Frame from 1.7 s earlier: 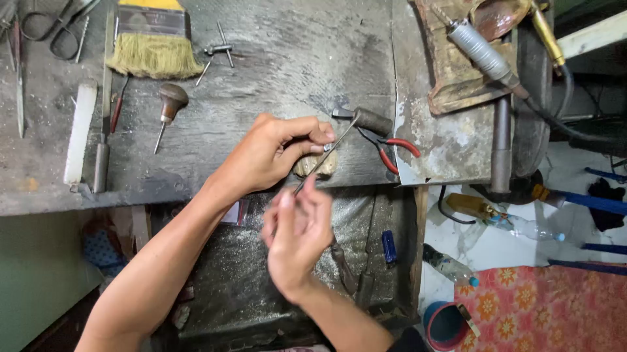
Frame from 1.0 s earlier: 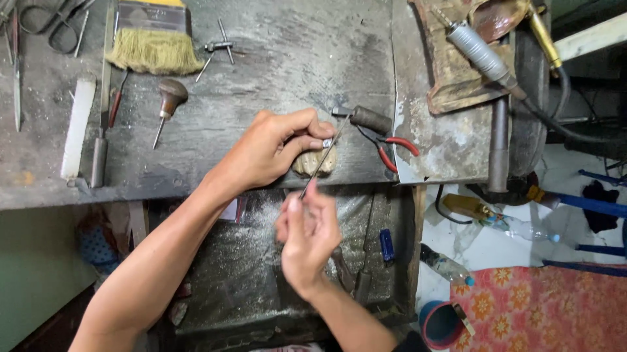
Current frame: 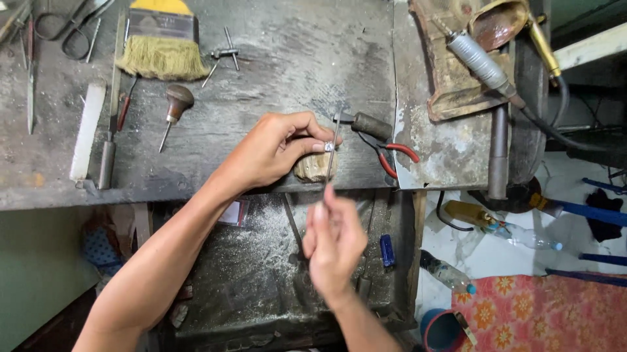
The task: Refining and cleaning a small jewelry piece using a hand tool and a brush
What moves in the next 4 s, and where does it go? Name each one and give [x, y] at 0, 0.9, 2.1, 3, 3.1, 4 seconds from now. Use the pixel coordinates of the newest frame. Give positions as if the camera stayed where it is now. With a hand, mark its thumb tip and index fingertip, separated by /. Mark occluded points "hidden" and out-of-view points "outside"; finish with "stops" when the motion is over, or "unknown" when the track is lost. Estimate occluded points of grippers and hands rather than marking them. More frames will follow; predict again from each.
thin metal needle file: [332, 156] [348, 167] [341, 167] [337, 147] [349, 147] [341, 164]
small silver jewelry piece: [329, 147] [342, 152] stops
left hand: [326, 147]/[331, 142] [335, 151]/[350, 150] [335, 156]/[354, 156] [333, 159]/[352, 152] [332, 157]/[353, 152] [333, 153]/[354, 155]
right hand: [320, 211]/[312, 204] [338, 218]/[348, 193] [347, 205]/[349, 191] [345, 187]/[343, 164] [350, 191]/[353, 171] [343, 202]/[350, 186]

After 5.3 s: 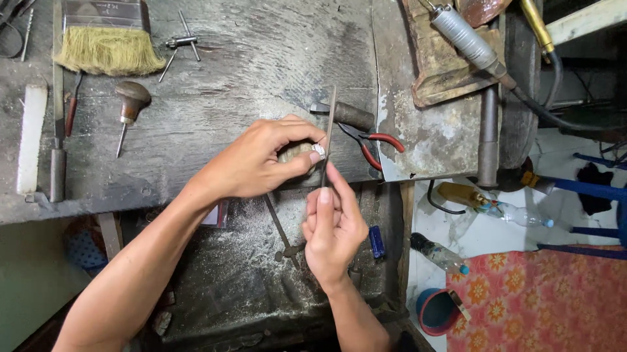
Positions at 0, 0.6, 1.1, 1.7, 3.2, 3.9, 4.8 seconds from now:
thin metal needle file: [328, 139] [327, 161] [332, 136] [316, 174] [327, 137] [328, 147] [377, 151]
left hand: [317, 154]/[330, 150] [313, 156]/[333, 147] [315, 154]/[328, 145] [316, 146]/[326, 142] [314, 147]/[330, 137] [318, 152]/[326, 147] [317, 149]/[331, 144]
right hand: [323, 197]/[331, 166] [308, 211]/[322, 186] [322, 187]/[332, 158] [304, 220]/[315, 192] [334, 179]/[331, 148] [346, 172]/[333, 148] [375, 202]/[381, 174]

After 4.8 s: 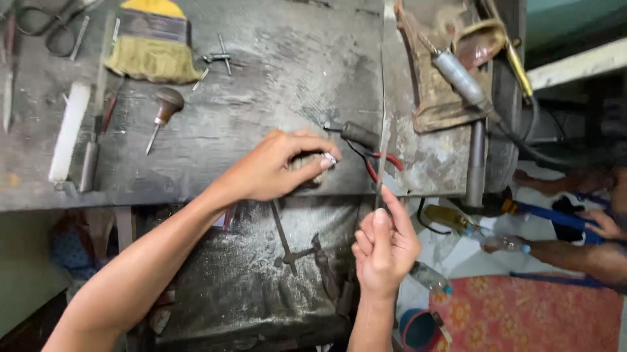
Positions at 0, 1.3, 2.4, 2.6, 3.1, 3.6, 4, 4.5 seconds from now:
thin metal needle file: [381, 167] [324, 180] [335, 161] [334, 163] [312, 186] [333, 166] [320, 195] [336, 144]
right hand: [379, 213]/[384, 188] [306, 220]/[309, 192] [306, 194]/[318, 173] [315, 192]/[320, 172] [286, 218]/[294, 197] [320, 206]/[315, 187] [308, 227]/[297, 219] [332, 183]/[322, 176]

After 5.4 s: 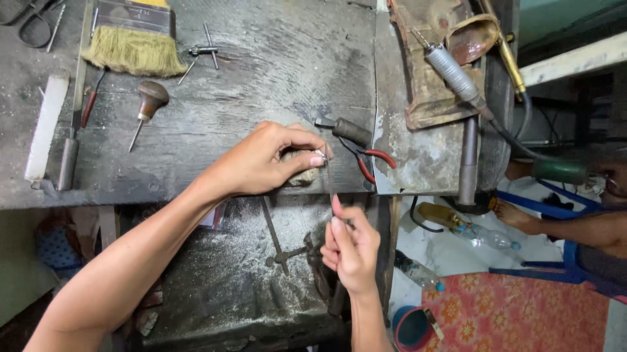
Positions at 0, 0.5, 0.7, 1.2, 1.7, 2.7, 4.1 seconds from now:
thin metal needle file: [330, 191] [332, 170] [345, 183] [329, 165] [334, 176] [327, 155] [329, 157]
right hand: [334, 223]/[328, 221] [349, 193]/[338, 191] [365, 204]/[352, 198] [343, 189]/[332, 186] [348, 201]/[332, 196] [335, 193]/[319, 189] [324, 192]/[314, 187]

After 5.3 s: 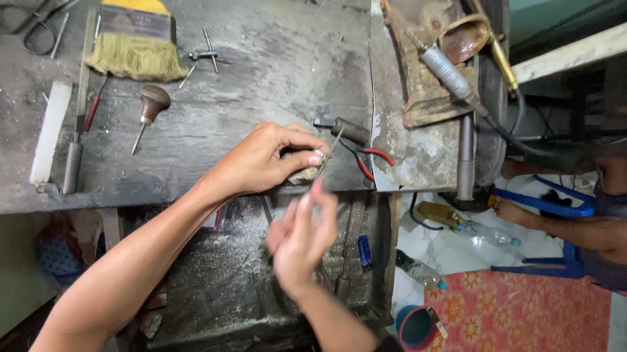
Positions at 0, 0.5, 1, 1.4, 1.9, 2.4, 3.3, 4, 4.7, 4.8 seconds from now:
thin metal needle file: [322, 168] [311, 180] [327, 158] [315, 178] [318, 166] [316, 169] [325, 146] [324, 146] [324, 168] [326, 143]
left hand: [320, 160]/[329, 154] [321, 160]/[331, 153] [320, 158]/[329, 153] [313, 152]/[324, 148] [310, 151]/[319, 149] [313, 152]/[318, 150] stops
right hand: [307, 203]/[298, 200] [285, 217]/[291, 193] [305, 190]/[321, 162] [304, 220]/[309, 198] [297, 222]/[308, 193] [293, 226]/[309, 196] [313, 200]/[324, 166] [317, 208]/[324, 174] [316, 220]/[325, 192] [323, 200]/[329, 168]

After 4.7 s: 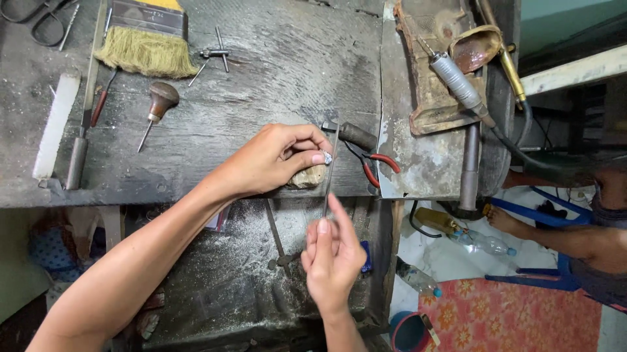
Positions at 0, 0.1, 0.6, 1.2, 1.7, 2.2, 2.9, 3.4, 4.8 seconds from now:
thin metal needle file: [330, 173] [333, 149] [329, 176] [333, 144] [331, 183] [333, 156] [332, 159] [330, 167] [326, 182]
right hand: [320, 226]/[330, 198] [327, 206]/[336, 173] [320, 232]/[329, 203] [329, 200]/[335, 169] [333, 238]/[336, 205] [335, 208]/[337, 176] [329, 212]/[336, 182] [323, 224]/[332, 194] [311, 239]/[326, 204]

